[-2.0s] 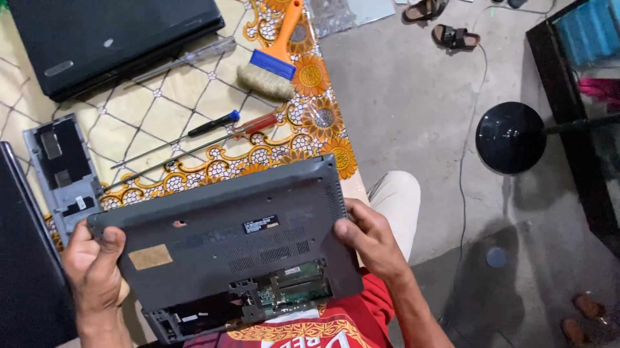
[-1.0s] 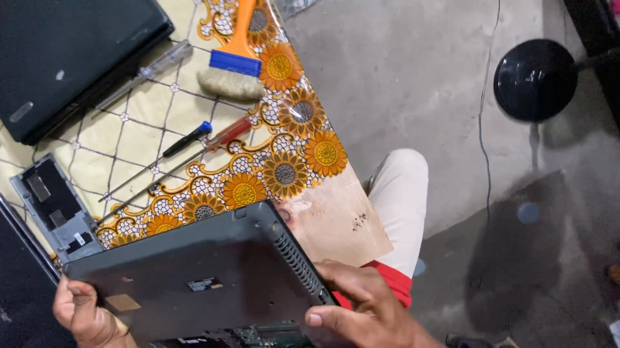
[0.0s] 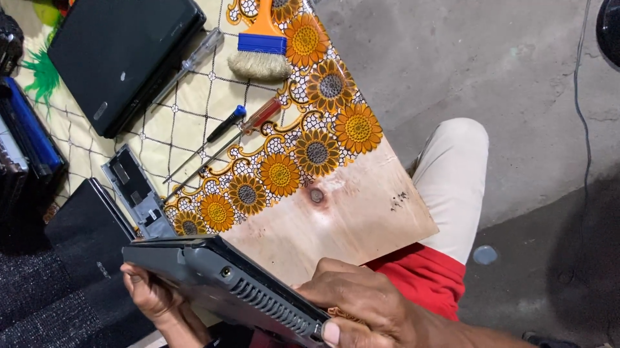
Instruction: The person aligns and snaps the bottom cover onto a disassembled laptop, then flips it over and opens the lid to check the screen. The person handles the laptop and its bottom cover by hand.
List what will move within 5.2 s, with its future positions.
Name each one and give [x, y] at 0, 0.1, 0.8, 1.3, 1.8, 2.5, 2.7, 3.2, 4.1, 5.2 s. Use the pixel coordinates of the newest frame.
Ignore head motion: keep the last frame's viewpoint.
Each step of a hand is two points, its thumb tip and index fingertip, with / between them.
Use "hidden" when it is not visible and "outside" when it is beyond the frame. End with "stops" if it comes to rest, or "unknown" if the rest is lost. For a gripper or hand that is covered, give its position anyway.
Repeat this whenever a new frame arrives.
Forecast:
gray laptop with open underside bay: [228, 298] [228, 298] [230, 301] [239, 289] [239, 282] [235, 246] [240, 245] [253, 209] [254, 220] [242, 272]
left hand: [127, 269]/[142, 257] [128, 269]/[143, 258] [129, 274]/[151, 250] [137, 265]/[147, 249] [139, 261]/[151, 240] [151, 225]/[169, 213] [156, 221]/[173, 208] [164, 218]/[180, 207] [168, 218]/[163, 217] [126, 258]/[137, 231]
right hand: [327, 328]/[293, 298] [328, 331]/[290, 295] [330, 332]/[297, 291] [324, 330]/[322, 310] [331, 329]/[336, 310] outside/[322, 275] outside/[320, 260] [360, 274]/[345, 213] [365, 245]/[357, 197] [334, 345]/[329, 317]

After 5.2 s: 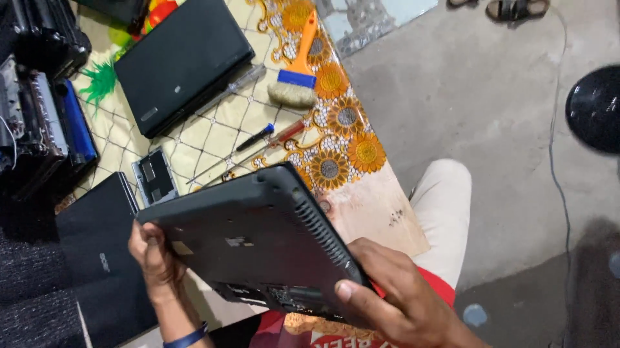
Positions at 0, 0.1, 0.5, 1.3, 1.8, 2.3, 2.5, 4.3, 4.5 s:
gray laptop with open underside bay: [257, 246] [257, 241] [271, 237] [265, 244] [241, 222] [250, 236] [265, 223] [269, 279] [248, 271]
left hand: [149, 228]/[158, 212] [151, 231]/[155, 217] [153, 234]/[153, 224] [53, 345]/[76, 256] outside/[132, 311] outside outside/[180, 297] [115, 342]/[139, 312] [91, 294]/[123, 280]
right hand: [341, 285]/[336, 271] [350, 266]/[338, 251] [381, 195]/[391, 213] [341, 161]/[345, 180] [338, 156]/[341, 172] [327, 154]/[329, 173] [328, 151]/[331, 168] [380, 199]/[399, 218] [369, 192]/[382, 214]

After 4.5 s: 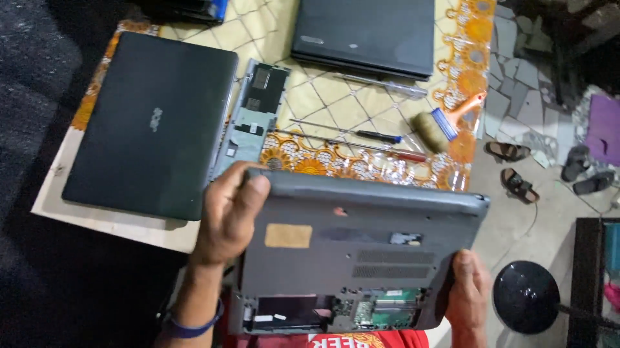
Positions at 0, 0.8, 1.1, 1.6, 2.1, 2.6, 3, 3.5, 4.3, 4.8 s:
gray laptop with open underside bay: [356, 251] [342, 249] [347, 246] [340, 236] [345, 229] [355, 233] [355, 226] stops
long gray bottom cover panel: [253, 118] [253, 118] [253, 118] [253, 118] [253, 118] [253, 118] [253, 118] [256, 117] [272, 152] [289, 187]
left hand: [260, 179]/[269, 183] [269, 168]/[256, 194] [276, 154]/[265, 189] [279, 161]/[267, 191] [282, 161]/[266, 189] [289, 165]/[272, 191] [288, 160]/[273, 181] [286, 101]/[259, 69] unknown
right hand: [465, 255]/[456, 276] [442, 268]/[431, 248] [456, 262]/[449, 252] [430, 242]/[422, 248] [423, 236]/[430, 256] [426, 228]/[441, 259] [422, 222]/[437, 253] [426, 226]/[437, 245] [428, 250]/[416, 239] [368, 264]/[364, 235]

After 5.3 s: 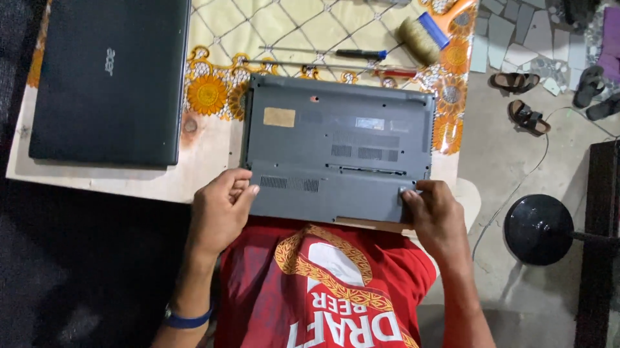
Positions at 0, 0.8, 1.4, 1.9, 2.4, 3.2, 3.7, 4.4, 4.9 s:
long gray bottom cover panel: [331, 196] [325, 190] [325, 193] [334, 183] [376, 201] [325, 198] [325, 191] [327, 189] [319, 185]
left hand: [253, 187]/[249, 173] [263, 189]/[254, 173] [264, 187]/[245, 166] [370, 93]/[343, 106] [274, 178]/[278, 167] [259, 200]/[248, 193] [261, 199]/[250, 197] [248, 194]/[246, 192] [223, 158]/[225, 154]
right hand: [407, 195]/[414, 185] [398, 193]/[409, 190] [398, 196]/[405, 196] [403, 210]/[398, 161] [407, 234]/[415, 215] [359, 230]/[352, 231] [385, 229]/[377, 240] [374, 232]/[380, 196] [380, 224]/[394, 193]

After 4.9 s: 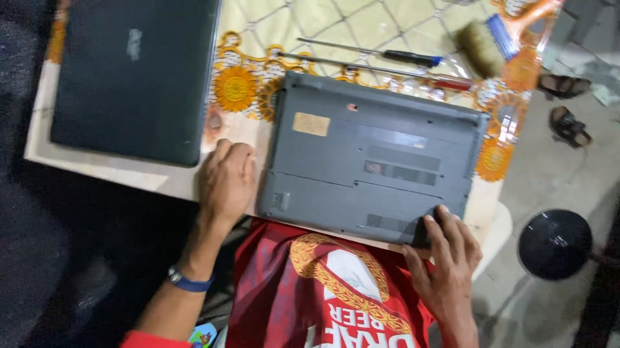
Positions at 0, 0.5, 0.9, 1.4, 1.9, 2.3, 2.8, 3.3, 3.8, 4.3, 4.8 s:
left hand: [249, 160]/[251, 156] [247, 156]/[247, 158] [225, 162]/[227, 170] [230, 166]/[232, 183] [272, 190]/[274, 190] [302, 203]/[305, 204] [305, 199]/[308, 199] [307, 198]/[309, 199] [346, 156]/[344, 162] [344, 52]/[342, 59] [347, 68]/[346, 68]
right hand: [408, 250]/[429, 221] [407, 249]/[424, 220] [407, 247]/[422, 219] [410, 250]/[424, 220] [396, 251]/[435, 212] [398, 248]/[426, 214] [408, 246]/[425, 215] [426, 249]/[475, 229] [425, 248]/[466, 226] [426, 250]/[463, 229] [425, 251]/[462, 229]

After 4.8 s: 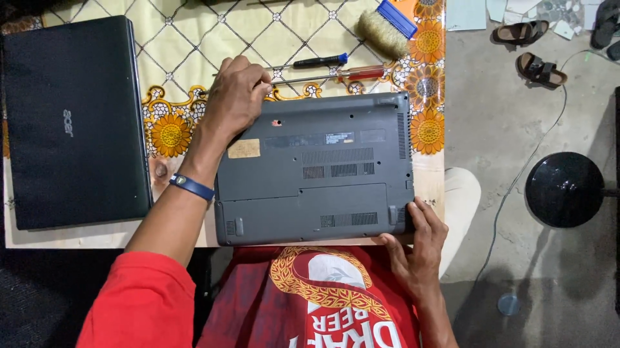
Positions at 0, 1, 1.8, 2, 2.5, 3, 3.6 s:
left hand: [266, 86]/[266, 86] [324, 239]/[334, 200] [329, 238]/[336, 196] [327, 241]/[335, 194] [318, 246]/[317, 193] [277, 238]/[275, 201] [271, 230]/[213, 183]
right hand: [384, 237]/[411, 206] [402, 234]/[412, 202] [383, 201]/[413, 183] [386, 202]/[414, 182] [398, 199]/[418, 182] [372, 226]/[383, 201] [382, 228]/[418, 188]

